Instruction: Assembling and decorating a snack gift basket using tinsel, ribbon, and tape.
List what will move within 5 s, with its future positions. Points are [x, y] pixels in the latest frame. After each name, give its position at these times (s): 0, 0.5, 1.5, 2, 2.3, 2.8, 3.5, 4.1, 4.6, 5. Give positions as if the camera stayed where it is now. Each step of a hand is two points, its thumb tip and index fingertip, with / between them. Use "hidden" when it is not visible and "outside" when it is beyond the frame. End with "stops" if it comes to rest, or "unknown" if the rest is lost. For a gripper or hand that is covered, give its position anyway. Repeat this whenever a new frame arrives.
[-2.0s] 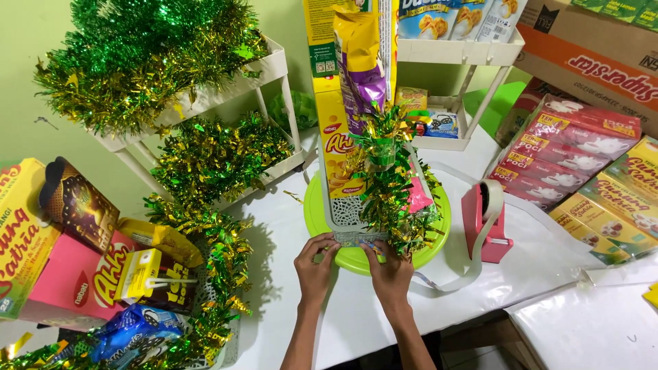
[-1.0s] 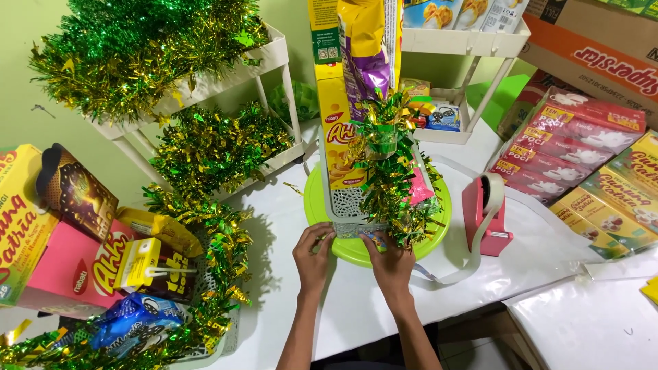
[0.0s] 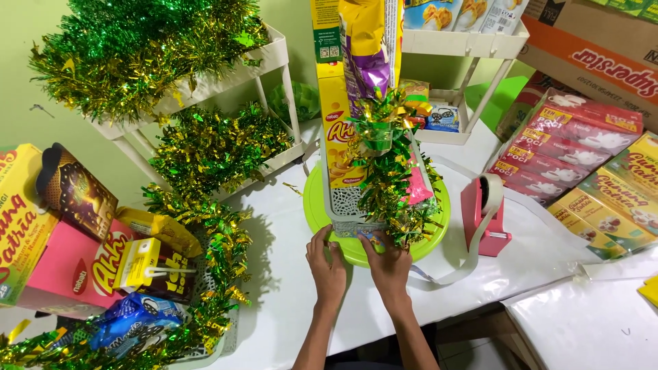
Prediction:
blue printed ribbon: [442, 282] [424, 281] [420, 284] [419, 284] [415, 282] [405, 273] [406, 275] [408, 280] [407, 282] [403, 277]
right hand: [360, 237]/[373, 235] [347, 258]/[360, 251] [338, 233]/[340, 215] [349, 231]/[340, 217] [349, 236]/[338, 213] [342, 234]/[332, 211] [343, 236]/[333, 212] stops

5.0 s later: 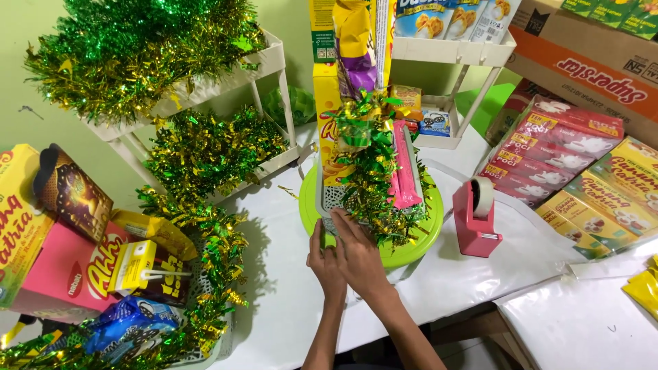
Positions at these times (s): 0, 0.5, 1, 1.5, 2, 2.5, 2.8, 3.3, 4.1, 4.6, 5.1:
snack gift basket with tinsel: [368, 162] [366, 162] [364, 159] [364, 162] [365, 160] [366, 158] [364, 154] [365, 153] [374, 154] [376, 151] [381, 149]
blue printed ribbon: [397, 275] [352, 263] [358, 262] [375, 245] [372, 242] [381, 247] [390, 241] [385, 233] [392, 226] [398, 221] [404, 221]
left hand: [328, 245]/[320, 221] [311, 232]/[322, 211] [306, 217]/[308, 197] [311, 206]/[306, 191] [314, 202]/[307, 187] [304, 192]/[301, 179] [305, 188]/[296, 167] [283, 165]/[281, 158] [421, 255]/[437, 251] [417, 248]/[428, 238] [409, 246]/[415, 234]
right hand: [338, 237]/[332, 210] [347, 281]/[358, 264] [359, 266]/[362, 259] [374, 252]/[387, 257] [371, 249]/[380, 253] [374, 257]/[383, 245] [397, 247]/[395, 245] [406, 239]/[401, 231] [426, 227]/[417, 227] [426, 222]/[429, 216] [420, 223]/[438, 223]

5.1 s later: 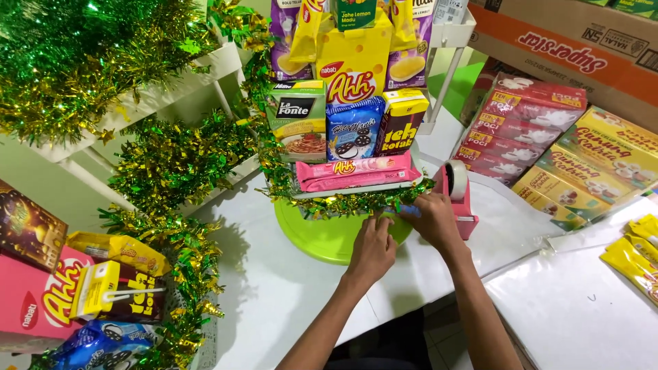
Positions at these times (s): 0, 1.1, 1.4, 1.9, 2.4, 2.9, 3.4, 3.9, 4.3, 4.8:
blue printed ribbon: [380, 213] [396, 216] [395, 217] [395, 215] [382, 216] stops
piece of clear tape: hidden hidden hidden hidden hidden hidden hidden hidden [461, 235] [482, 233]
left hand: [387, 238]/[392, 225] [382, 237]/[386, 226] [383, 235]/[388, 225] [385, 233]/[390, 224] [461, 235]/[454, 212] [458, 228]/[455, 178] [452, 230]/[456, 181] [451, 229]/[456, 183] [452, 229]/[456, 184] [445, 216]/[445, 184]
right hand: [398, 213]/[416, 212] [463, 203]/[465, 213] [468, 199]/[465, 205] [462, 199]/[461, 201] [460, 203]/[460, 204] [470, 223]/[469, 228] [465, 228]/[465, 236] [476, 225]/[472, 237] [459, 239]/[457, 247] [487, 235]/[481, 246]

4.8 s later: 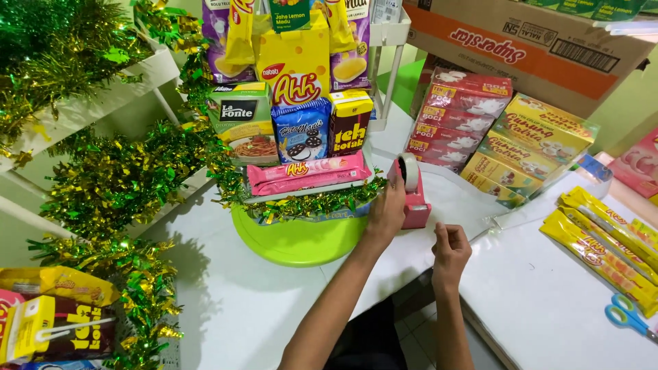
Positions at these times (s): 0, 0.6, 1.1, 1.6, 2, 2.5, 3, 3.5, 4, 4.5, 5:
snack gift basket with tinsel: [299, 143] [299, 143] [299, 143] [299, 143] [299, 143] [299, 143] [304, 144] [309, 145] [318, 153] [319, 151] [323, 155]
blue printed ribbon: [335, 215] [331, 225] [322, 220] [324, 216] [324, 216] [351, 217] [357, 215] [382, 216] [351, 242] [345, 241] [339, 234]
piece of clear tape: [436, 220] [417, 205] [403, 209] [403, 210] [405, 217] [415, 214] [428, 210] [414, 209] [373, 239] [367, 237] [355, 231]
left hand: [402, 208]/[399, 177] [404, 210]/[410, 203] [389, 212]/[399, 208] [397, 213]/[400, 214] [400, 222]/[404, 221] [356, 248]/[354, 244] [335, 263]/[329, 243] [301, 270]/[308, 247] [282, 244]/[271, 231] [272, 250]/[280, 235] [261, 241]/[268, 224]
right hand: [440, 222]/[435, 232] [424, 214]/[423, 212] [404, 213]/[409, 211] [405, 214]/[415, 202] [403, 229]/[403, 216] [416, 221]/[417, 216] [429, 211]/[434, 214] [410, 212]/[416, 191] [372, 243]/[372, 222] [368, 240]/[369, 226] [352, 235]/[367, 223]

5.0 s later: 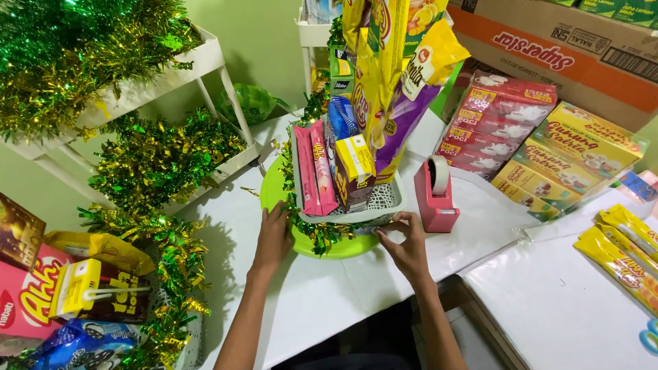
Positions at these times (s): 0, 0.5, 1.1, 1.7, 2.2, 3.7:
blue printed ribbon: [366, 228] [362, 229] [358, 225] [356, 219] stops
left hand: [287, 230]/[295, 213] [306, 242]/[305, 221] [310, 250]/[300, 215] [308, 250]/[292, 207] [312, 246]/[292, 210] [317, 232]/[299, 209]
right hand: [378, 231]/[394, 220] [380, 232]/[398, 206] [375, 230]/[393, 205] [373, 225]/[388, 204] [371, 224]/[387, 205] [380, 224]/[388, 210]

